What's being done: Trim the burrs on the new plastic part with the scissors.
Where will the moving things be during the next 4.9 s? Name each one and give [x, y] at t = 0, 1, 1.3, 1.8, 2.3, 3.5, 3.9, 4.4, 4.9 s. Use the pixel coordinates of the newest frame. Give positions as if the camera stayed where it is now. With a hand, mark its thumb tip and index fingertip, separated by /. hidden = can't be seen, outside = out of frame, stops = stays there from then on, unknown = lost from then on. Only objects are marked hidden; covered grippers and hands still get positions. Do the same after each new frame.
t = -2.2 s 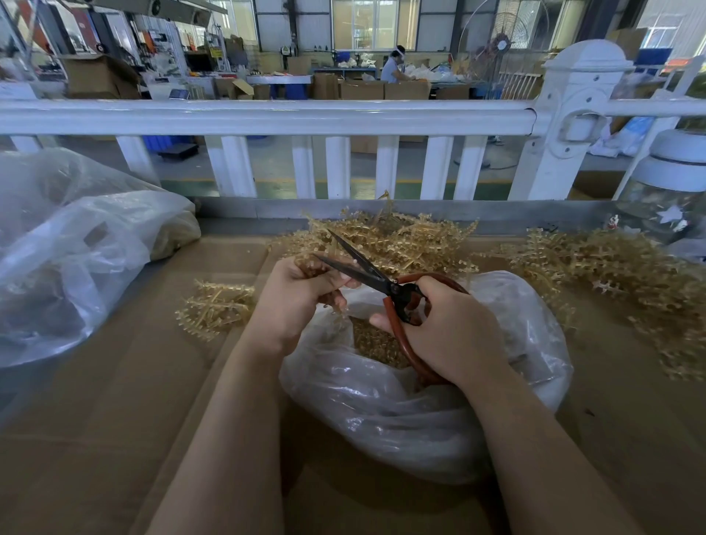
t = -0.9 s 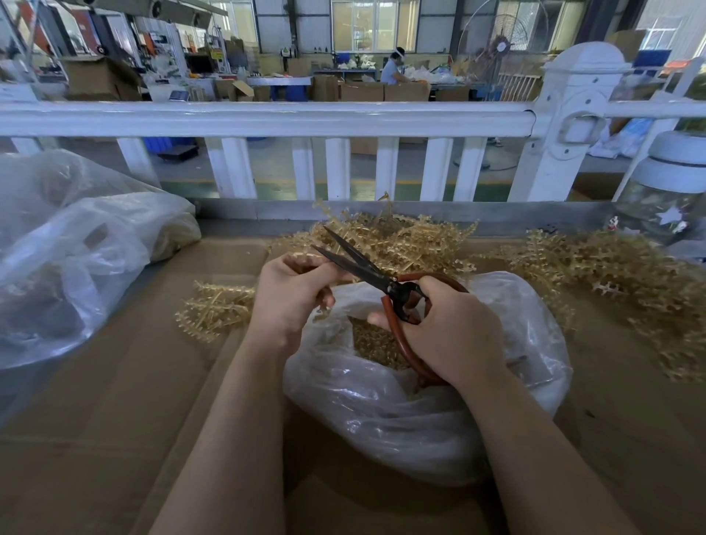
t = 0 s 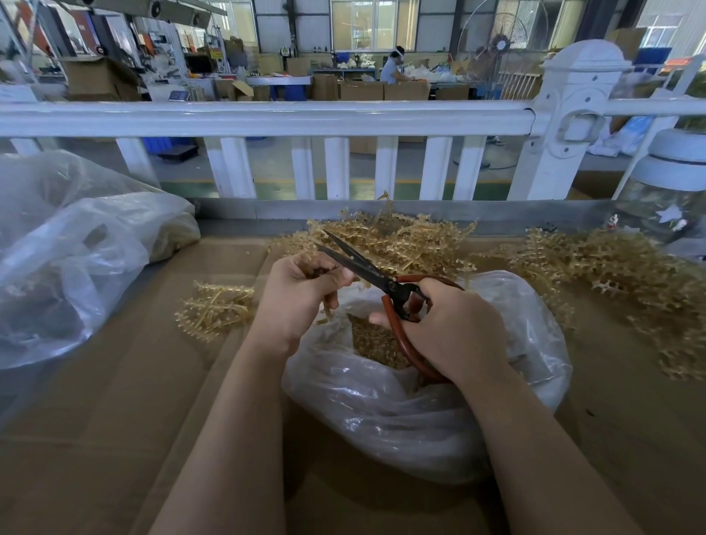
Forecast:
gold plastic sprig: [333, 278] [344, 273] [349, 272] [358, 274] [358, 275] [362, 278] stops
left hand: [349, 272]/[352, 278] [344, 265]/[347, 270] [347, 269]/[354, 267] [358, 269]/[363, 273] [359, 267]/[361, 273] [361, 262]/[365, 256] [349, 260]/[358, 262] [359, 268]/[368, 262] [361, 265]/[369, 266]
right hand: [373, 308]/[401, 303] [373, 306]/[411, 307] [373, 308]/[409, 305] [374, 301]/[419, 301] [374, 301]/[417, 304] [376, 300]/[424, 307] [375, 301]/[421, 311] stops

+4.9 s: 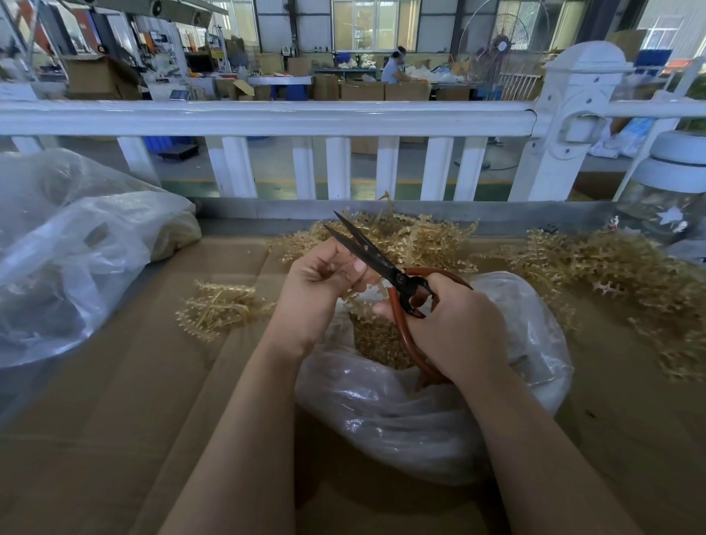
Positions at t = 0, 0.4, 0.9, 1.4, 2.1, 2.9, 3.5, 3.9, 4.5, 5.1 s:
red-handled scissors: [403, 283] [400, 285] [448, 259] [430, 265] [402, 285] stops
gold plastic sprig: [364, 280] [366, 282] [396, 260] [373, 245] [351, 249] [337, 241] [336, 244] [347, 246] [352, 245] [356, 251]
left hand: [363, 265]/[371, 266] [359, 262]/[364, 268] [391, 289]/[386, 280] [367, 264]/[376, 263] [358, 266]/[347, 260] [354, 267]/[338, 243] [350, 269]/[346, 266] [358, 271]/[356, 268] [356, 268]/[358, 265] [358, 274]/[370, 273]
right hand: [375, 302]/[419, 310] [376, 298]/[395, 310] [414, 270]/[419, 288] [399, 270]/[416, 298] [372, 303]/[406, 303] [374, 305]/[408, 305] stops

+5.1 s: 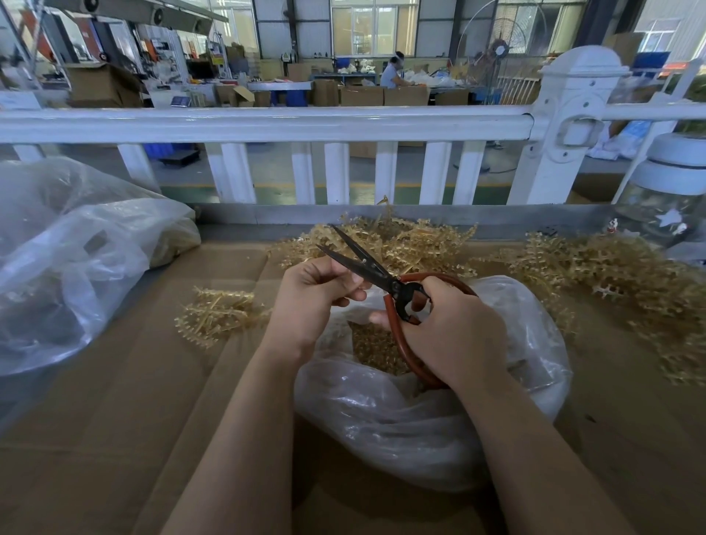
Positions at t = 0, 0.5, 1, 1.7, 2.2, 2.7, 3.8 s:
red-handled scissors: [398, 291] [398, 292] [400, 287] [416, 272] [409, 270] [398, 287] [394, 287]
gold plastic sprig: [353, 256] [354, 257] [360, 259] [384, 272] [373, 259] [356, 252] [352, 252]
left hand: [356, 279]/[367, 278] [357, 278]/[370, 278] [361, 275]/[365, 275] [390, 300]/[388, 286] [367, 268]/[369, 286] [349, 260]/[353, 277] [347, 262]/[350, 264]
right hand: [372, 310]/[410, 309] [372, 310]/[406, 309] [372, 305]/[413, 320] [392, 290]/[398, 304] [386, 280]/[401, 297] [367, 309]/[405, 298] [365, 305]/[415, 317]

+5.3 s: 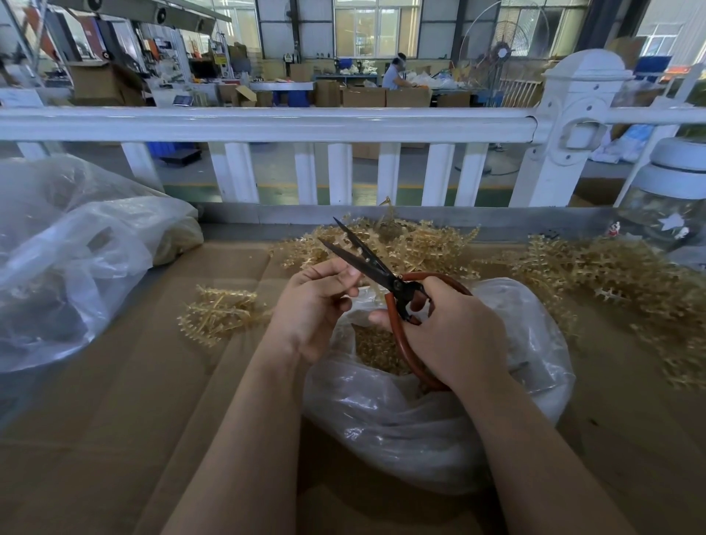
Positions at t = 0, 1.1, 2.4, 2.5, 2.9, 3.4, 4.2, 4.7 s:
left hand: [363, 278]/[361, 277] [368, 281]/[360, 279] [348, 265]/[359, 264] [347, 264]/[357, 266] [346, 264]/[349, 269] [344, 263]/[359, 267] [352, 263]/[361, 265] [352, 257]/[360, 264]
right hand: [370, 308]/[422, 320] [373, 310]/[408, 307] [372, 309]/[411, 310] [373, 307]/[414, 313] [371, 305]/[418, 317] [375, 310]/[416, 318] [374, 314]/[410, 317] [372, 310]/[416, 322]

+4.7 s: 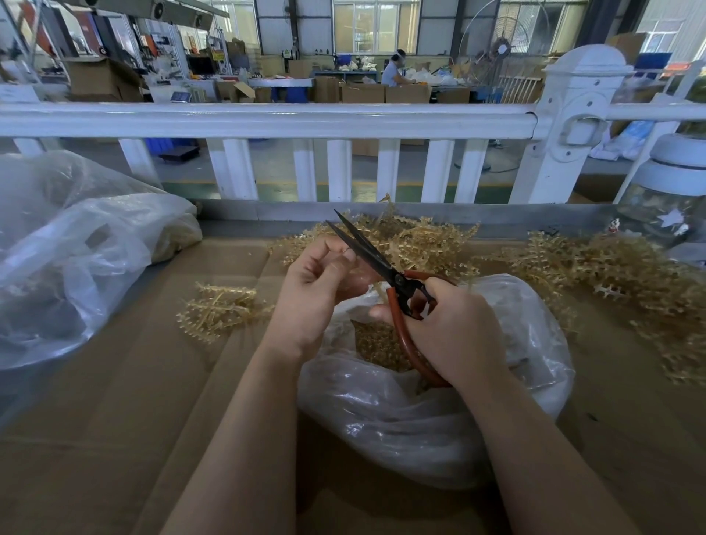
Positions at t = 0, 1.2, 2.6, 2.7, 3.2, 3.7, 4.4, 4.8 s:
red-handled scissors: [400, 286] [434, 265] [400, 285] [400, 286] [399, 285] [400, 285] [399, 284] [402, 279]
gold plastic sprig: [363, 265] [394, 297] [343, 239] [342, 239] [343, 239] [340, 237] [340, 237] [348, 240]
left hand: [352, 254]/[359, 260] [385, 308]/[388, 309] [355, 256]/[355, 246] [359, 258]/[360, 249] [361, 258]/[360, 247] [360, 258]/[359, 248] [359, 258]/[357, 251] [368, 265]/[369, 258]
right hand: [371, 307]/[416, 319] [412, 276]/[415, 293] [374, 305]/[403, 291] [371, 306]/[402, 290] [370, 306]/[405, 306] [370, 308]/[405, 309] [371, 306]/[407, 308] [372, 302]/[413, 297]

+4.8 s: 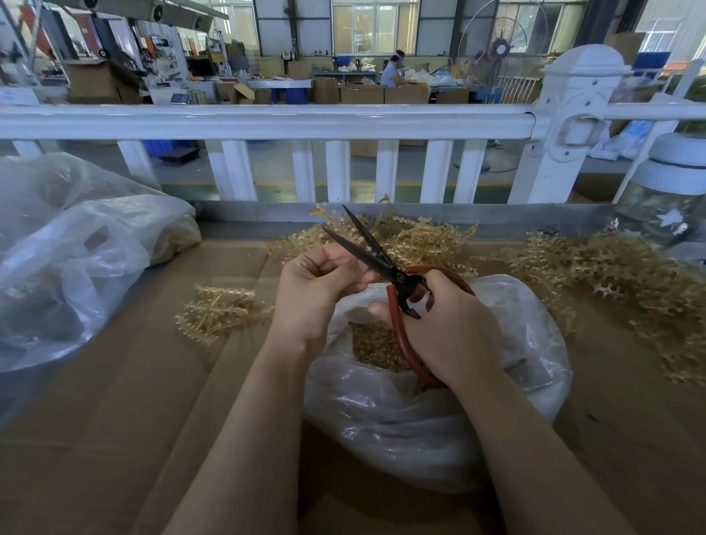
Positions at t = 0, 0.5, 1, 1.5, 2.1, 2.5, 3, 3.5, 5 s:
red-handled scissors: [400, 280] [410, 279] [414, 274] [409, 274] [400, 284] [398, 285] [397, 284] [400, 280] [410, 273]
gold plastic sprig: [346, 242] [350, 244] [376, 265] [374, 262] [348, 242] [349, 241] [349, 241] [358, 244] [366, 278]
left hand: [366, 266]/[367, 259] [361, 267]/[357, 258] [386, 290]/[381, 277] [383, 285]/[376, 273] [363, 265]/[362, 256] [364, 267]/[362, 258] [366, 267]/[363, 260] [373, 275]/[374, 266] [398, 287]/[374, 278]
right hand: [371, 304]/[412, 298] [380, 294]/[416, 295] [392, 282]/[402, 301] [392, 286]/[399, 300] [373, 302]/[402, 292] [370, 305]/[409, 312] [369, 305]/[409, 312] [374, 297]/[415, 308] [386, 290]/[393, 298]

